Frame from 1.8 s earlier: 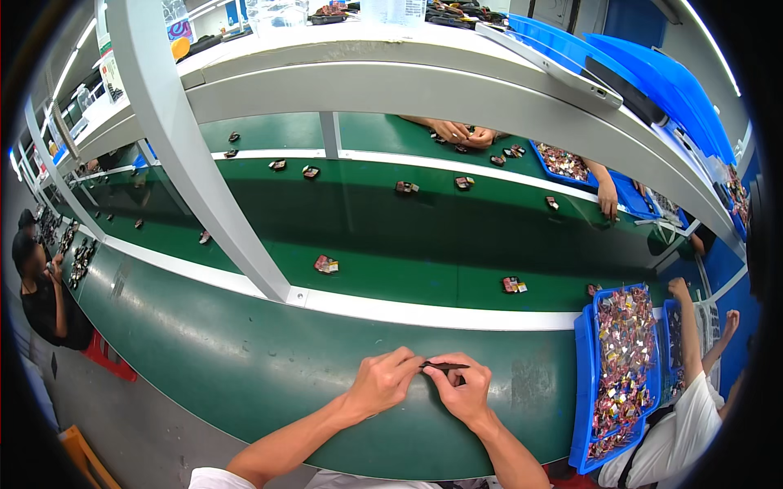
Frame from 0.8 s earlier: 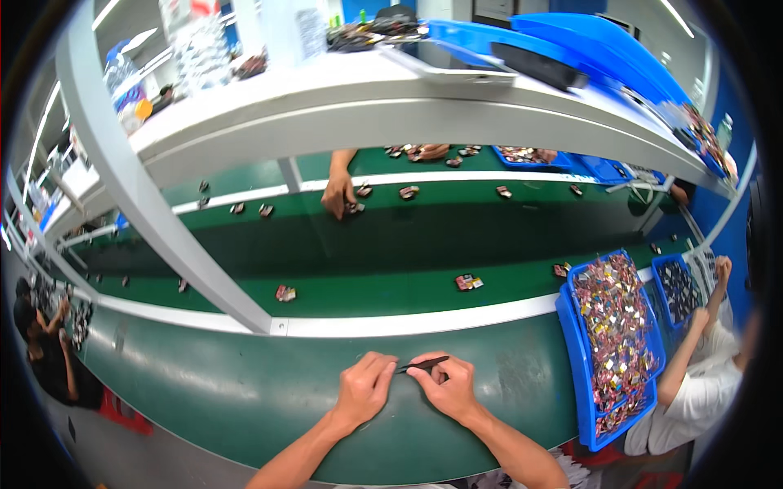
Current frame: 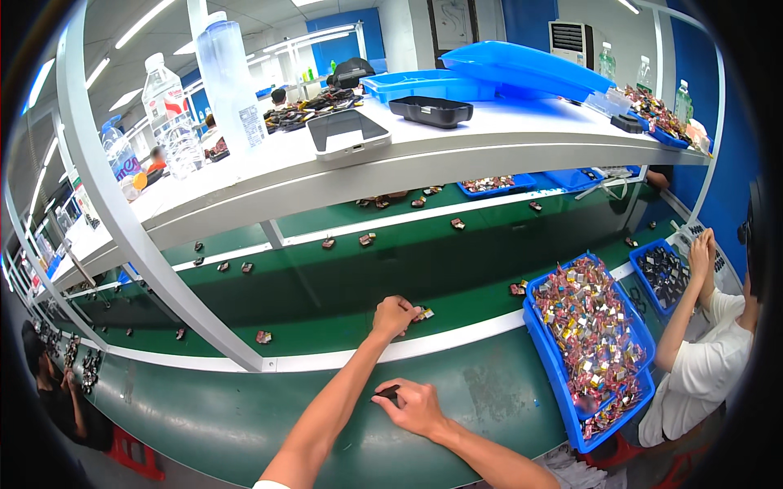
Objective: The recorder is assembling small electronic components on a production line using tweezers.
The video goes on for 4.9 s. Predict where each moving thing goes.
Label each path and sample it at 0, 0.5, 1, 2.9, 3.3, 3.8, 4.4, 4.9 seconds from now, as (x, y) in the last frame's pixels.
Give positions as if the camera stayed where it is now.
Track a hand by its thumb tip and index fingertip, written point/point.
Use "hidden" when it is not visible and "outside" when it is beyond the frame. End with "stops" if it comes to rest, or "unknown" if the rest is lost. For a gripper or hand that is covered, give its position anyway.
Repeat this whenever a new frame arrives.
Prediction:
black tweezers: (387, 391) (393, 390) (411, 381) (413, 381) (414, 380) (415, 392) stops
small black electronic module with battery: (421, 314) (382, 341) (353, 388) (344, 387) (348, 388) (343, 384) (337, 383) (335, 383)
left hand: (419, 307)/(411, 314) (381, 334)/(378, 339) (371, 386)/(371, 384) (378, 393)/(378, 385) (377, 390)/(384, 386) (373, 388)/(383, 384) stops
right hand: (378, 397)/(383, 393) (380, 393)/(387, 390) (395, 391)/(398, 386) (397, 391)/(400, 386) (400, 391)/(402, 384) (394, 396)/(397, 393) stops

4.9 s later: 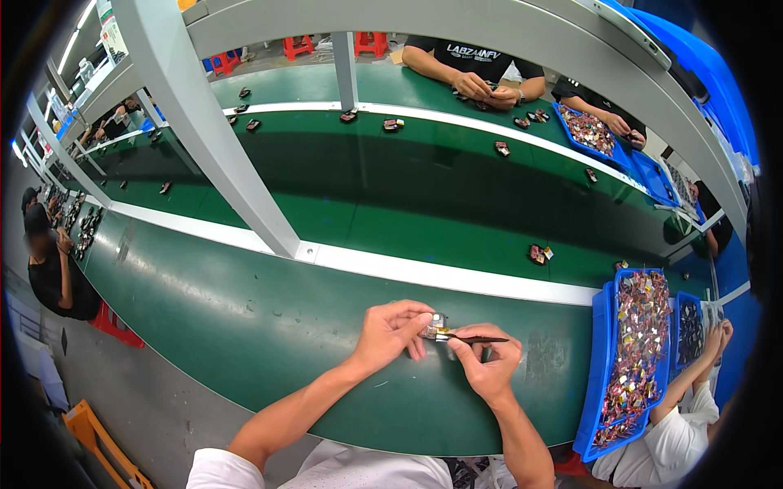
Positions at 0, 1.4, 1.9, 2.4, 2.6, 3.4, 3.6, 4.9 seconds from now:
black tweezers: (478, 339) (464, 351) (458, 347) (458, 331) (456, 333) (476, 319) (485, 316) (480, 321)
small black electronic module with battery: (436, 328) (446, 332) (451, 333) (348, 252) (301, 212) stops
small black electronic module with battery: (540, 254) (540, 254) (540, 254) (540, 254) (540, 254) (475, 301) (456, 322) (457, 324)
left hand: (426, 317)/(433, 313) (431, 324)/(434, 315) (425, 318)/(428, 309) (379, 196)/(368, 186) (479, 234)/(477, 229) (439, 284)/(436, 280) (423, 309)/(423, 301) (431, 319)/(433, 307)
right hand: (452, 339)/(459, 333) (445, 343)/(446, 344) (442, 340)/(445, 339) (446, 329)/(453, 325) (446, 332)/(453, 329) (457, 323)/(464, 318) (465, 317)/(470, 312) (460, 325)/(465, 318)

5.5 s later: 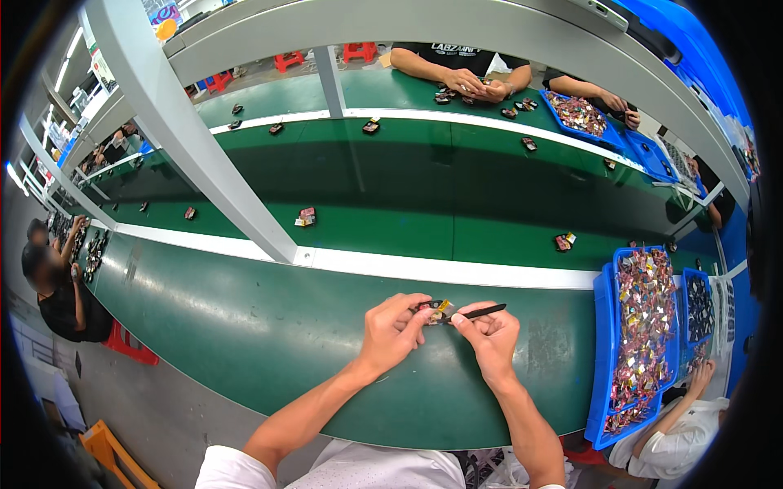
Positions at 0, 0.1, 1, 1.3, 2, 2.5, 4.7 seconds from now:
black tweezers: (478, 312) (479, 312) (478, 325) (478, 325) (470, 328) (469, 326) (454, 324)
small black electronic module with battery: (437, 312) (437, 312) (438, 317) (440, 316) (438, 319) (437, 315) (361, 210)
left hand: (427, 313)/(429, 301) (427, 312)/(430, 300) (426, 309)/(434, 303) (425, 309)/(434, 303) (424, 310)/(430, 305) (422, 307)/(427, 303) (431, 209)/(423, 211)
right hand: (458, 316)/(462, 312) (458, 316)/(462, 311) (453, 325)/(457, 323) (451, 326)/(457, 322) (448, 330)/(453, 325) (447, 328)/(452, 322) (443, 324)/(450, 319)

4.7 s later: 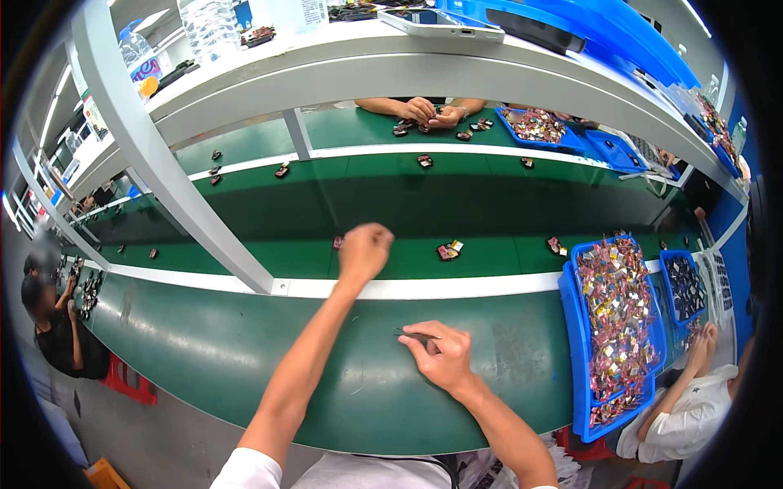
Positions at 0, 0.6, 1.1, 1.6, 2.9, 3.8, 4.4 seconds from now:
black tweezers: (416, 336) (419, 334) (436, 328) (436, 329) (435, 338) (436, 336) (430, 340)
small black electronic module with battery: (449, 251) (422, 271) (377, 323) (381, 322) (394, 331) (399, 331) (401, 332)
left hand: (389, 235)/(383, 238) (413, 267)/(405, 268) (387, 325)/(390, 319) (390, 326)/(391, 320) (390, 326)/(399, 323) stops

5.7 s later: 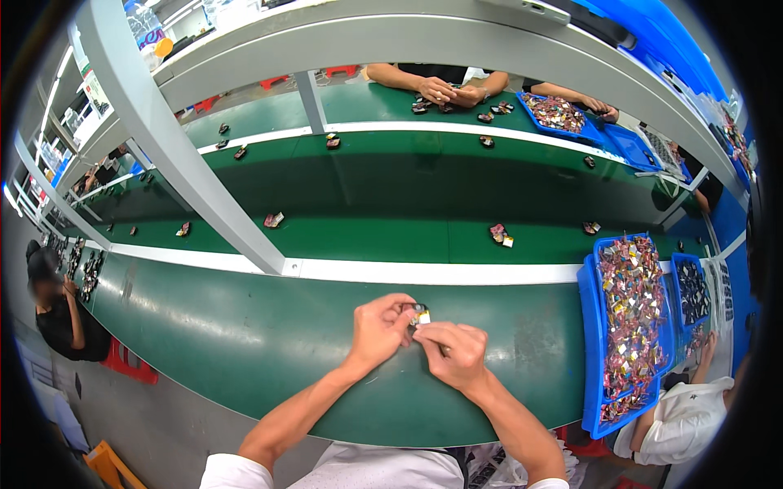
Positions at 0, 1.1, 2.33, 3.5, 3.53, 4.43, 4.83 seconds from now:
black tweezers: (438, 342) (431, 329) (457, 314) (464, 311) (464, 311) (462, 322) (460, 321)
small black electronic module with battery: (420, 318) (279, 220) stops
small black electronic module with battery: (500, 235) (486, 235) (410, 308) (415, 311) stops
left hand: (410, 307)/(412, 301) (473, 231)/(469, 224) (413, 306)/(416, 299) stops
right hand: (424, 334)/(424, 333) (421, 328)/(426, 325) (440, 317)/(445, 310) (443, 317)/(447, 310) (443, 317)/(447, 310) (437, 322)/(441, 318) (436, 323)/(440, 319)

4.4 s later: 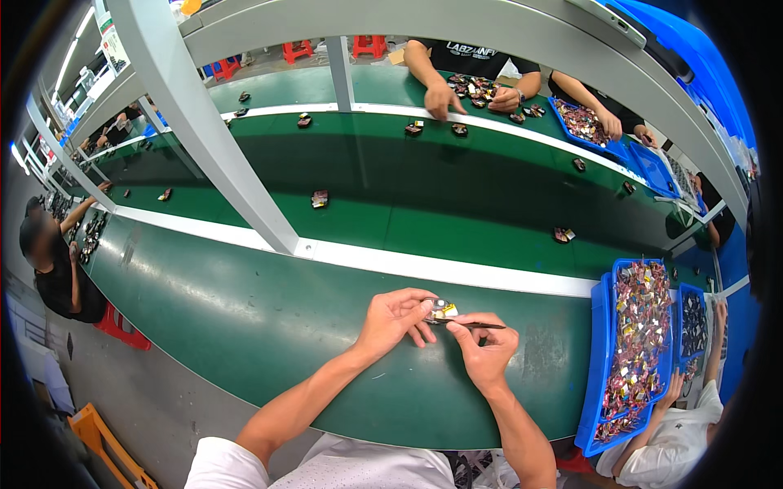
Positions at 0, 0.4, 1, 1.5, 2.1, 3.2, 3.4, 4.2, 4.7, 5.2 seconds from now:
black tweezers: (477, 325) (475, 324) (470, 330) (465, 342) (454, 342) (451, 327) (453, 326) (465, 316) (474, 315) (465, 317)
small black electronic module with battery: (442, 312) (439, 312) (438, 313) (441, 314) (432, 312) (336, 209) stops
small black electronic module with battery: (563, 235) (563, 235) (563, 235) (563, 235) (563, 235) (563, 235) (554, 233) (460, 296) (434, 300) (438, 305)
left hand: (428, 303)/(437, 299) (427, 304)/(435, 300) (429, 306)/(435, 301) (435, 310)/(442, 297) (430, 308)/(434, 299) (499, 212)/(494, 211) (506, 218)/(495, 218) (415, 274)/(415, 274) (418, 300)/(418, 287) (424, 302)/(425, 293)
right hand: (452, 322)/(457, 318) (451, 322)/(456, 319) (448, 327)/(454, 322) (449, 331)/(447, 331) (444, 333)/(441, 333) (440, 323)/(448, 320) (442, 323)/(450, 321) (449, 318)/(456, 313) stops

